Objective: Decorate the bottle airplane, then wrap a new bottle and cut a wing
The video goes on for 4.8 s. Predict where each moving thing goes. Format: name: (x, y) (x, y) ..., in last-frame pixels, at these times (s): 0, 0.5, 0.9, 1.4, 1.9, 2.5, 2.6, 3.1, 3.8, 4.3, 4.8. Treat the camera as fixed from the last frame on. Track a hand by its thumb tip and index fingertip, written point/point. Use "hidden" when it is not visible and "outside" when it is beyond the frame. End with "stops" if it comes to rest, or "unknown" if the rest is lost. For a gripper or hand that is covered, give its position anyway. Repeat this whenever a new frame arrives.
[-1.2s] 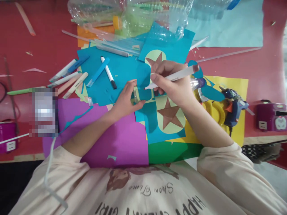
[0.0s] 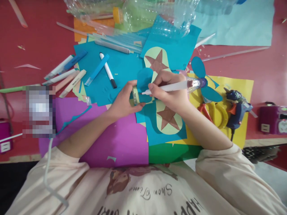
bottle airplane with star wings: (167, 90) (166, 89) (167, 89) (167, 89) (166, 86) (164, 84) stops
white marker with brown end: (170, 87) (173, 85) (175, 86) (179, 84) (181, 89) (171, 102) (170, 102) (172, 100) (166, 106) (163, 111) (160, 111)
right hand: (146, 84)/(158, 93) (151, 82)/(161, 92) (153, 80)/(163, 91) (157, 77)/(166, 89) (168, 79)/(161, 89) (155, 95)/(156, 98) (154, 95)/(156, 98) (156, 92)/(157, 96) (153, 96)/(153, 100) (150, 100)/(150, 105) (147, 102)/(148, 106)

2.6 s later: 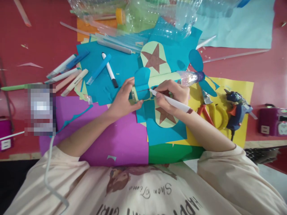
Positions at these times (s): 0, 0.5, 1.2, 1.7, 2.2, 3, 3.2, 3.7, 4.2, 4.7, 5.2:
white marker with brown end: (171, 102) (172, 100) (167, 106) (163, 111) (161, 111) (171, 102) (168, 101) (166, 99) (165, 102) (163, 106) (160, 109)
right hand: (155, 95)/(157, 98) (157, 92)/(158, 96) (154, 96)/(154, 100) (151, 100)/(151, 105) (148, 102)/(149, 106) (153, 97)/(153, 99) (150, 95)/(152, 96) (149, 95)/(148, 94) (148, 98)/(148, 98) (146, 100)/(147, 102) (145, 102)/(146, 105)

